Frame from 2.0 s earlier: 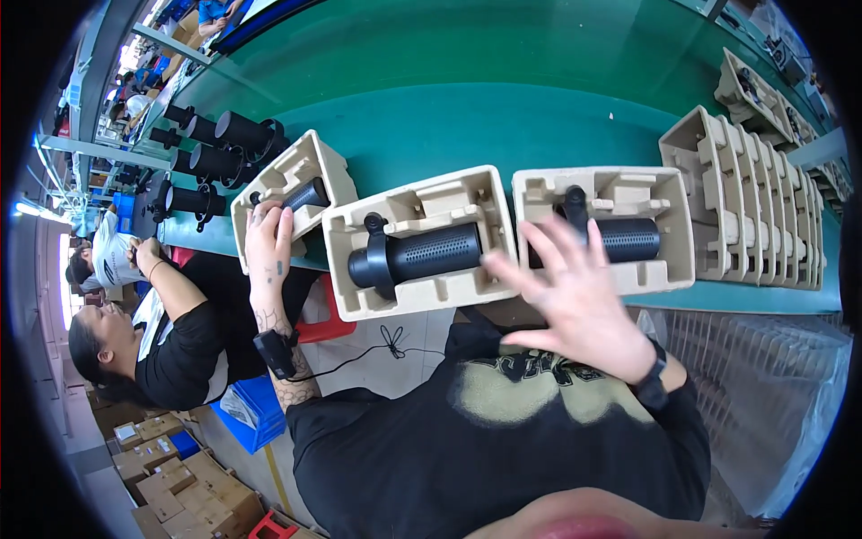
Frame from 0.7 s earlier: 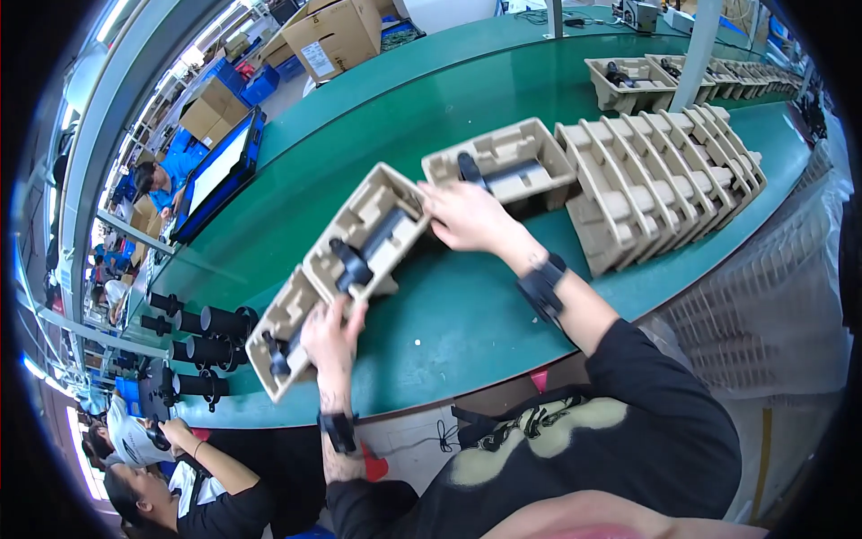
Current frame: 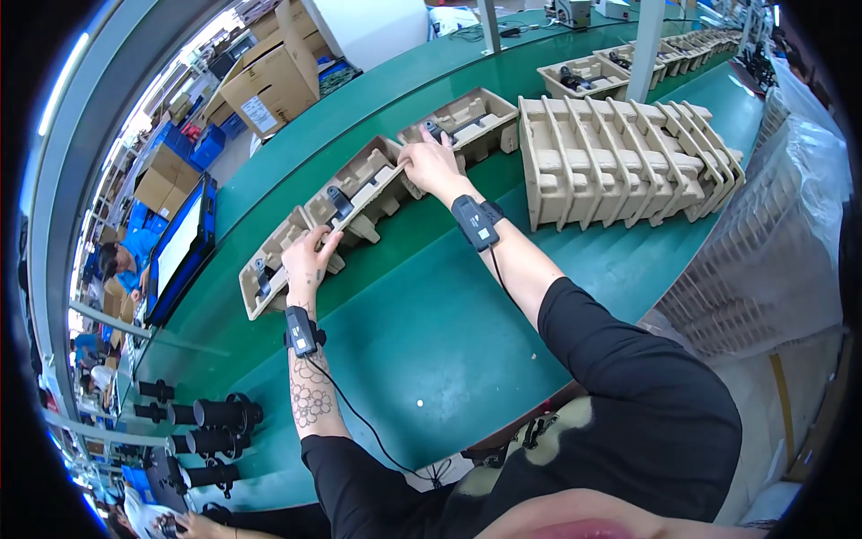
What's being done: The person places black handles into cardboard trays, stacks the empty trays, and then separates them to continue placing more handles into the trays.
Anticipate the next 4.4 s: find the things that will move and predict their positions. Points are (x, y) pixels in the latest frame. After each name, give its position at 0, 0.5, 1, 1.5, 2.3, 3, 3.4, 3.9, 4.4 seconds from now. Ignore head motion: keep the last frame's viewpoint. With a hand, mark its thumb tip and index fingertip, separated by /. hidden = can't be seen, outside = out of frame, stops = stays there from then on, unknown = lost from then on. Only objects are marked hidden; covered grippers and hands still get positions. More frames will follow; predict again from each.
cardboard tray holding a black handle: (275, 265) (304, 211) (315, 195) (318, 187) (354, 173) stops
cardboard tray holding a black handle: (358, 191) (387, 159) (390, 151) (400, 153) (432, 128) stops
cardboard tray holding a black handle: (462, 131) (475, 117) (475, 117) (483, 108) (508, 91) stops
stack of nested cardboard trays: (626, 162) (621, 154) (629, 149) (629, 142) (631, 135) (551, 190) (530, 210) (525, 209) (598, 153)
left hand: (339, 235)/(328, 233) (363, 192)/(352, 191) (368, 187)/(358, 185) (375, 187)/(365, 184) (605, 178)/(595, 135) (524, 272)/(517, 255) (498, 299)/(492, 281) (486, 265)/(434, 242) (426, 269)/(396, 236)
right hand: (407, 163)/(405, 157) (545, 147)/(554, 137) (590, 149)/(591, 138) (500, 125)/(489, 110) (631, 143)/(632, 124) (567, 203)/(557, 194) (549, 201)/(541, 186) (588, 170)/(600, 165) (590, 151)/(601, 147)

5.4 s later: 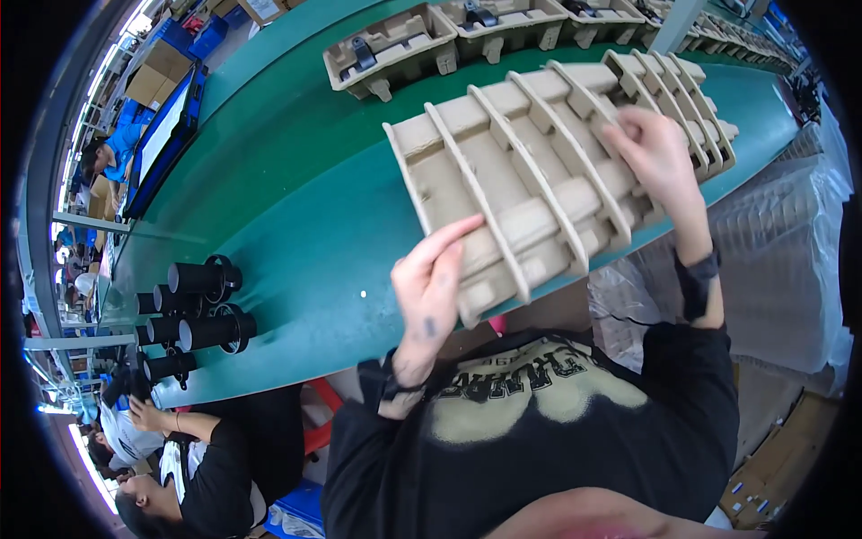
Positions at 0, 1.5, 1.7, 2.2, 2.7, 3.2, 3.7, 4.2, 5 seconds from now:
molded cardboard tray: (442, 218) (463, 207) (465, 216) (429, 246) (510, 291) (528, 308) (484, 336) (488, 323) (486, 316)
molded cardboard tray: (498, 195) (508, 183) (513, 186) (495, 212) (518, 247) (521, 245) (462, 264) (470, 260) (463, 243)
molded cardboard tray: (545, 175) (542, 167) (547, 164) (554, 188) (528, 203) (520, 192) (435, 195) (448, 213) (423, 180)
molded cardboard tray: (586, 155) (575, 155) (579, 152) (601, 155) (536, 163) (516, 145) (416, 140) (429, 159) (408, 129)
molded cardboard tray: (620, 141) (611, 146) (613, 143) (637, 96) (542, 115) (514, 97) (383, 79) (404, 100) (379, 103)
left hand: (465, 236)/(483, 208) (430, 164)/(425, 161) (445, 175)/(443, 155) (406, 203)/(401, 176) (457, 299)/(457, 301) (399, 256)/(397, 189) (299, 381)/(261, 271) (315, 384)/(259, 311) (338, 306)/(309, 248)
right hand: (595, 127)/(610, 126) (546, 109)/(571, 110) (527, 119)/(558, 118) (568, 144)/(588, 140) (640, 232)/(635, 204) (668, 237)/(638, 159) (561, 219)/(578, 109) (559, 230)/(592, 130) (560, 245)/(556, 162)

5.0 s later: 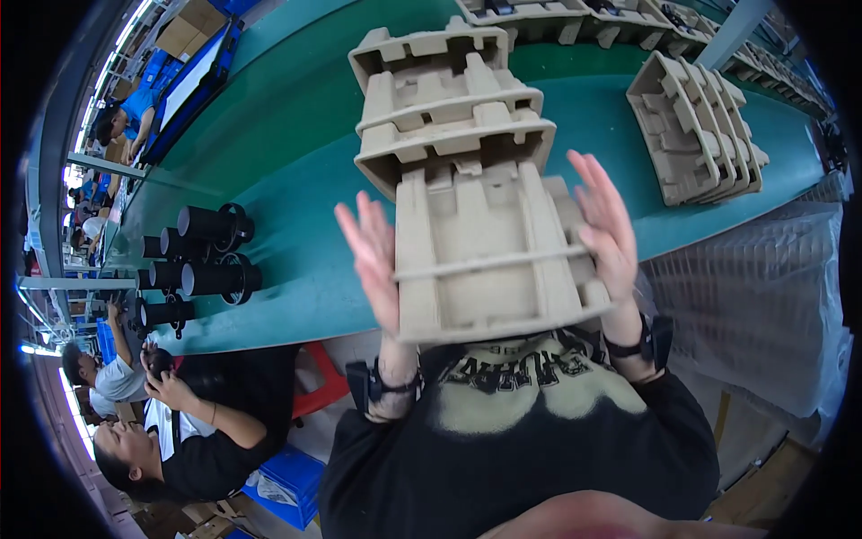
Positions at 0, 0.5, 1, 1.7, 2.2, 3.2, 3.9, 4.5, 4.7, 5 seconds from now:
molded cardboard tray: (501, 296) (484, 300) (439, 309) (389, 334) (367, 351) (418, 339) (347, 248) (276, 156) (274, 140) (292, 165)
molded cardboard tray: (485, 222) (472, 219) (426, 225) (451, 262) (459, 291) (480, 270) (361, 295) stops
molded cardboard tray: (455, 151) (455, 151) (455, 151) (455, 151) (455, 151) (455, 151) (455, 151) (455, 151) (455, 151) (450, 134)
left hand: (353, 264)/(331, 203) (324, 291)/(304, 261) (359, 332)/(334, 316) (297, 298)/(285, 280) (297, 293)/(297, 272) (322, 285)/(314, 266) (238, 213)/(241, 190) (279, 201)/(253, 166) (261, 199)/(242, 139) (265, 220)/(269, 184)
right hand: (583, 239)/(590, 157) (567, 254)/(559, 212) (520, 198)/(509, 187) (508, 197)/(447, 168) (482, 218)/(457, 225) (506, 198)/(480, 198) (443, 126)/(399, 87) (278, 232)/(258, 198) (348, 231)/(291, 182) (464, 124)/(420, 81)

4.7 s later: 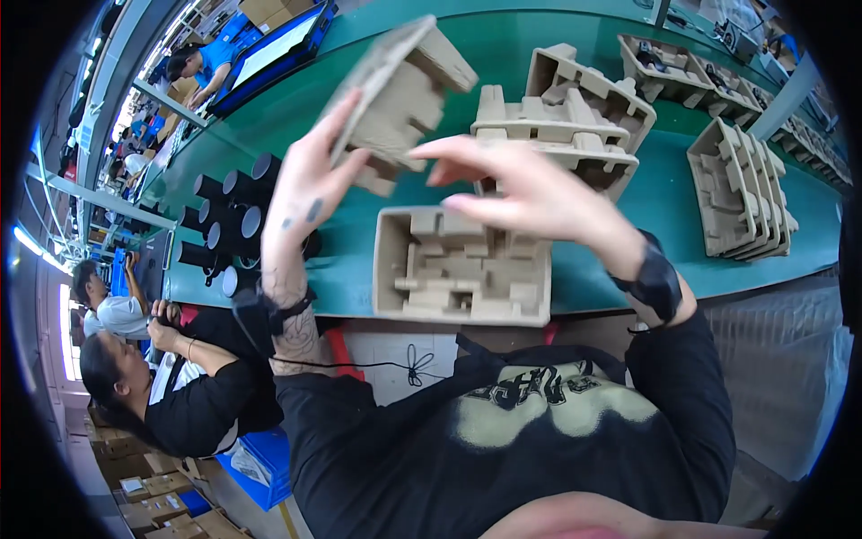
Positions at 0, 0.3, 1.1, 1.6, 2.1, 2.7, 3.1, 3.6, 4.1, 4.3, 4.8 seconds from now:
molded cardboard tray: (397, 105) (389, 139) (436, 132) stops
molded cardboard tray: (462, 265) (462, 265) (466, 227) (491, 223) stops
molded cardboard tray: (559, 159) (547, 150) (623, 225) (644, 284) (673, 252) (612, 215) (631, 222) (641, 254) (632, 223) (625, 215) (527, 99)
molded cardboard tray: (550, 119) (553, 110) (617, 166) (658, 211) (686, 177) (671, 232) (694, 249) (725, 282) (735, 264) (712, 251) (605, 228)
left hand: (371, 153)/(367, 93) (347, 184)/(362, 150) (484, 260)/(483, 251) (585, 261)/(561, 265) (572, 233)/(555, 230) (622, 237)/(613, 226) (635, 271)/(620, 221) (628, 285)/(616, 223) (629, 250)/(599, 164) (630, 241)/(599, 172) (578, 98)/(567, 47)
right hand: (459, 203)/(418, 143) (560, 144)/(531, 97) (743, 265)/(731, 246) (726, 241)/(735, 217) (745, 272)/(754, 228) (669, 283)/(673, 199) (690, 328)/(701, 257) (713, 343)/(733, 281) (716, 339)/(773, 281) (705, 305)/(741, 235) (668, 280)/(662, 247)

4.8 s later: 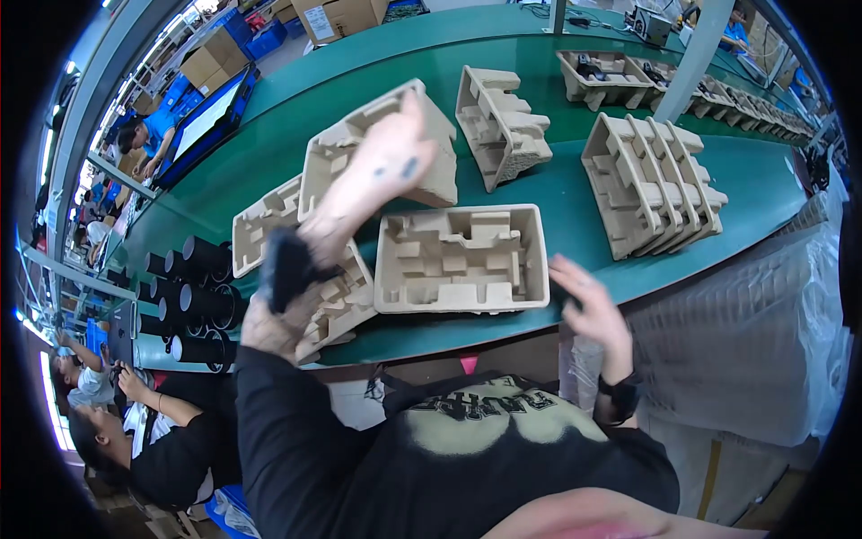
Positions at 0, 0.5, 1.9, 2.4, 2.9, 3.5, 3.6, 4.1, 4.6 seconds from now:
molded cardboard tray: (377, 159) (399, 177) (381, 177) stops
molded cardboard tray: (501, 127) (506, 113) (522, 149) stops
black cylindrical handle: (205, 350) (205, 350) (205, 350) (173, 323) (260, 221) (279, 221) (286, 222) (277, 225) (277, 225)
black cylindrical handle: (207, 255) (207, 255) (207, 255) (207, 255) (207, 255) (207, 255) (207, 255) (201, 250) (239, 118)
left hand: (420, 147)/(410, 97) (456, 193)/(448, 157) (197, 369)/(198, 373) (189, 350)/(186, 343) (254, 244)/(234, 249) (246, 221)/(221, 200) (265, 213)/(254, 198) (200, 240)/(180, 229) (254, 71)/(204, 65)
right hand: (568, 296)/(550, 266) (523, 143)/(510, 128) (736, 335)/(747, 368) (713, 323)/(717, 358) (689, 332)/(678, 356) (729, 332)/(727, 333) (723, 339)/(707, 349) (728, 309)/(722, 326) (741, 324)/(738, 354)

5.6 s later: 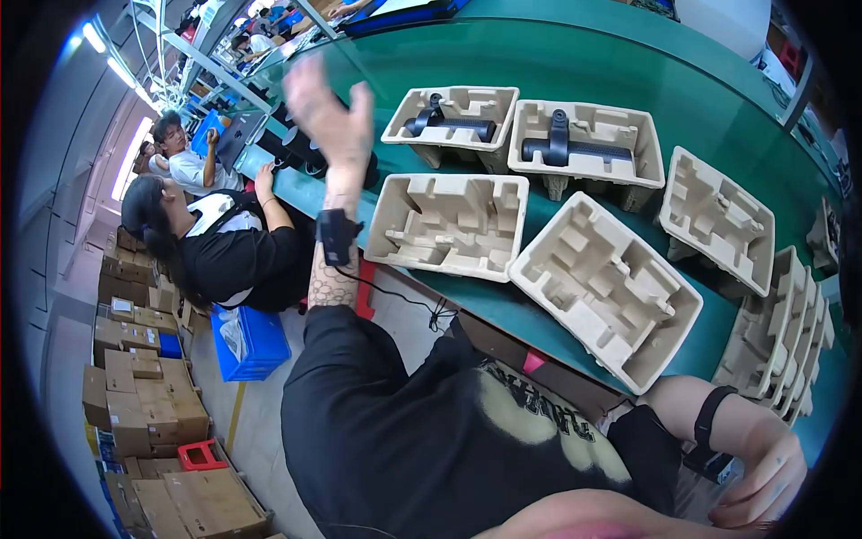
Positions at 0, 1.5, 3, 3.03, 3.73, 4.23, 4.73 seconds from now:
molded cardboard tray: (447, 225) (447, 225) (447, 225) (447, 225) (448, 220) (406, 242) (441, 190)
black cylindrical handle: hidden (444, 185) (452, 193) (454, 192) (483, 219) (411, 230) (435, 191)
left hand: (365, 90)/(316, 68) (442, 199)/(410, 143) (433, 223)/(442, 171) (439, 222)/(448, 171) (482, 243)/(503, 194) (366, 252)/(356, 219) (431, 254)/(412, 216)

